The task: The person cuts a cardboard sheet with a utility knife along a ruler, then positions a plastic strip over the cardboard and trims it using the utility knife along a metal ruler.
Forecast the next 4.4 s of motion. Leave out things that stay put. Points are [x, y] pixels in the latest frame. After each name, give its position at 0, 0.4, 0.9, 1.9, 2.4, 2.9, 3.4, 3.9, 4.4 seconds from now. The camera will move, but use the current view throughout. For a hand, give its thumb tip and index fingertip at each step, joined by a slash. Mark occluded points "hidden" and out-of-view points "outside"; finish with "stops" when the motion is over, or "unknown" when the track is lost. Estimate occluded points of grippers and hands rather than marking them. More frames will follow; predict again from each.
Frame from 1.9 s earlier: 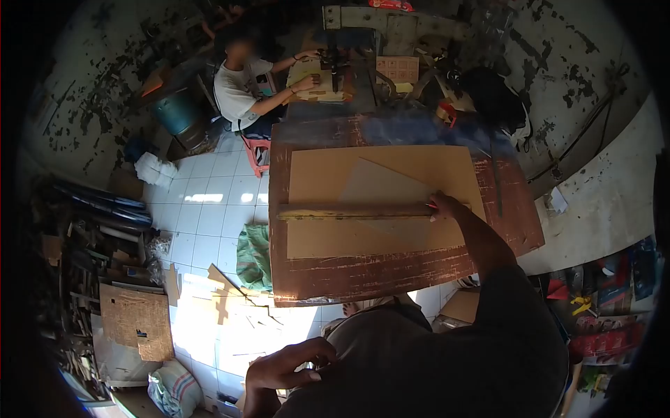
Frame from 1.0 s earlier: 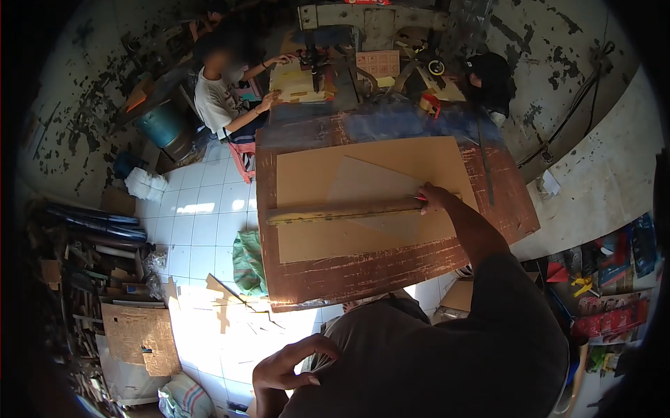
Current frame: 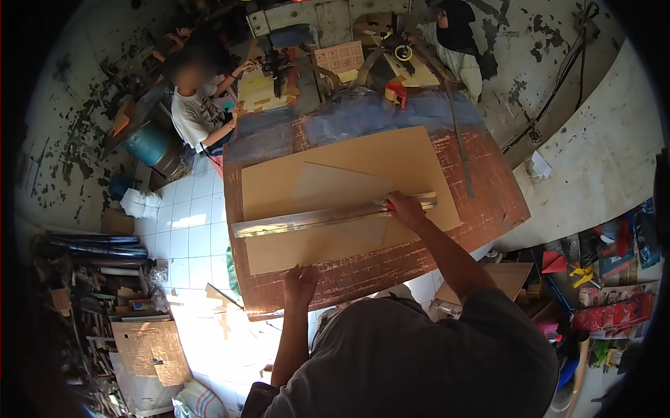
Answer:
long yellowed metal straightedge: [335, 215] [336, 217] [334, 215] [332, 253] [335, 251] [336, 247] [343, 216] [341, 182] [339, 182]
red utility knife: [388, 206] [388, 208] [389, 208] [394, 244] [390, 235] [393, 223] [412, 196] [388, 166] [396, 168]
small grey cardboard sheet: [337, 203] [337, 203] [337, 203] [339, 236] stops
large brown cardboard sheet: [343, 202] [343, 202] [343, 202] [346, 233] stops
left hand: [295, 265]/[303, 260] [292, 261]/[301, 262] [293, 257]/[298, 257] [299, 294]/[301, 293] [300, 303]/[303, 308] [291, 308]/[281, 302] [324, 275]/[322, 269] [333, 276]/[323, 269] [333, 276]/[323, 269]
right hand: [390, 213]/[390, 200] [387, 213]/[389, 199] [389, 214]/[389, 199] [385, 250]/[391, 236] [381, 240]/[393, 235] [383, 231]/[397, 229] [401, 204]/[414, 205] [383, 172]/[395, 172] [395, 173]/[401, 163]

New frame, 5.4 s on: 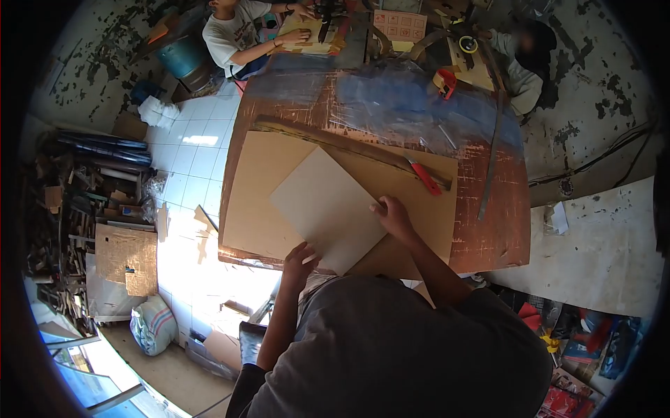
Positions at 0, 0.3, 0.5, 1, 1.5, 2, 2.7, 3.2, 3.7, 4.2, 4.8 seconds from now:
small grey cardboard sheet: [329, 210] [321, 217] [304, 207] [314, 236] [327, 244] [348, 248] [350, 257] [357, 228] [338, 224] stops
left hand: [314, 257]/[314, 246] [308, 254]/[307, 244] [295, 250]/[296, 242] [291, 251]/[289, 246] [266, 272]/[271, 255] [289, 273]/[299, 259] [321, 256]/[321, 251] [323, 230]/[321, 229] [322, 218]/[287, 203] [336, 219]/[292, 201] unknown
right hand: [373, 205]/[382, 199] [355, 217]/[368, 222] [353, 222]/[364, 223] [364, 231]/[360, 220] [377, 229]/[371, 219] [380, 244]/[373, 236] [396, 255]/[387, 245] [402, 223]/[403, 221] [409, 207]/[408, 206] [408, 103]/[415, 88] [387, 105]/[390, 91]

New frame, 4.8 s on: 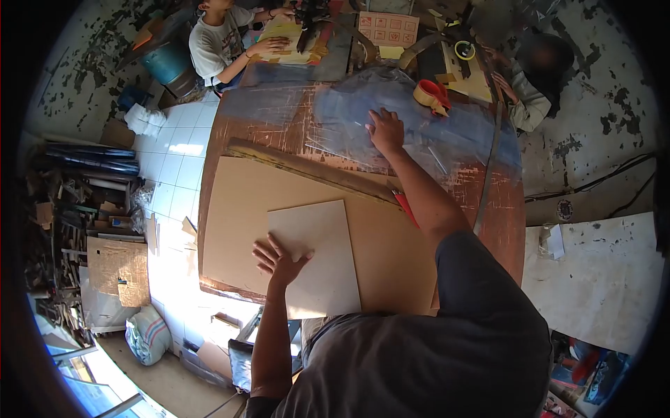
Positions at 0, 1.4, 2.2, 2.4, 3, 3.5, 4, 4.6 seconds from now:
red utility knife: [404, 205] [404, 205] [404, 205] [404, 205] [404, 205] [404, 205] [404, 204] [453, 213]
red tape dispenser: [431, 97] [396, 90] stops
right hand: [370, 125]/[374, 109] [421, 138]/[420, 124] [426, 133]/[430, 122] [424, 135]/[429, 122] unknown

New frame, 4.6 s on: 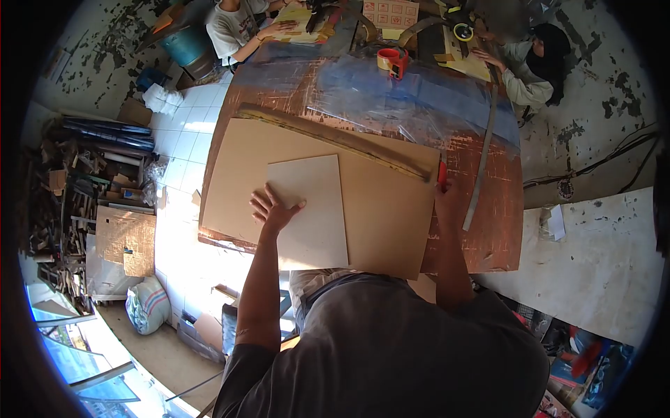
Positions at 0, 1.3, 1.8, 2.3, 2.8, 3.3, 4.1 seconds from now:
clear plastic strip: hidden hidden hidden hidden hidden [403, 108] [372, 139]
right hand: [438, 184]/[446, 182] [372, 191]/[374, 184] [374, 192]/[376, 185] [379, 184]/[380, 177] [411, 97]/[412, 75] [417, 99]/[411, 91] [383, 115]/[378, 110]

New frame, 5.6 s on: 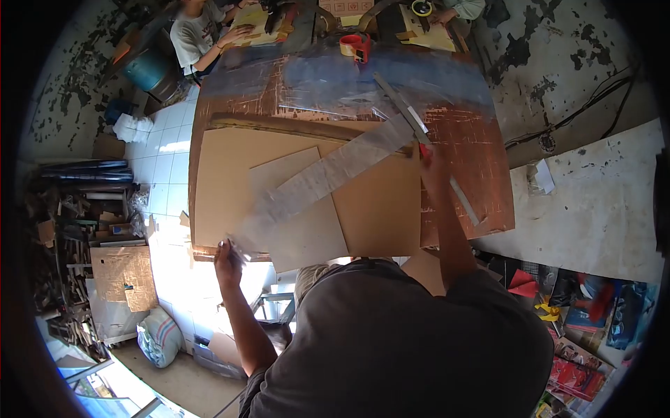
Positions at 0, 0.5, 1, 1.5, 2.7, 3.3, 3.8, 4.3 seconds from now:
clear plastic strip: [327, 176] [322, 178] [319, 179] [321, 178] [319, 181] [320, 180] [297, 194] [346, 188]
thin steel ruler: [427, 146] [424, 134] [455, 121] [454, 140] stops
left hand: [225, 243]/[226, 240] [203, 242]/[198, 239] [216, 256]/[212, 254] [219, 260]/[213, 261] [230, 257]/[227, 253] [229, 257]/[224, 264] [298, 208]/[342, 189] [231, 233]/[240, 216]
right hand: [425, 157]/[427, 150] [440, 169]/[446, 161] [465, 160]/[467, 158] [436, 157]/[445, 149] [412, 124]/[421, 117] [409, 119]/[414, 113] [340, 150]/[336, 127] [482, 144]/[482, 121]

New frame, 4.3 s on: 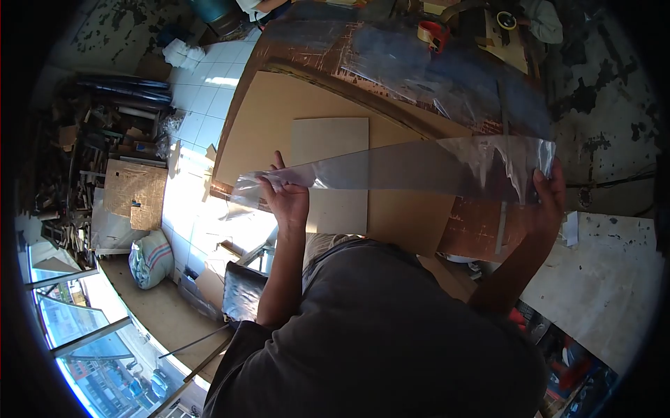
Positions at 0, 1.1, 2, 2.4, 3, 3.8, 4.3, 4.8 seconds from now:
clear plastic strip: [393, 167] [360, 180] [336, 181] [319, 181] [313, 181] [314, 180] [321, 178] [330, 180]
left hand: [257, 177]/[271, 162] [234, 172]/[231, 168] [253, 193]/[251, 185] [238, 190]/[243, 182] [243, 187]/[244, 182] [244, 173]/[249, 166] [247, 175]/[253, 175] [244, 174]/[250, 173]
right hand: [536, 173]/[542, 151] [498, 201]/[502, 193] [264, 157]/[262, 150] [254, 154]/[249, 151] [257, 153]/[249, 152] [253, 151]/[248, 148] stops

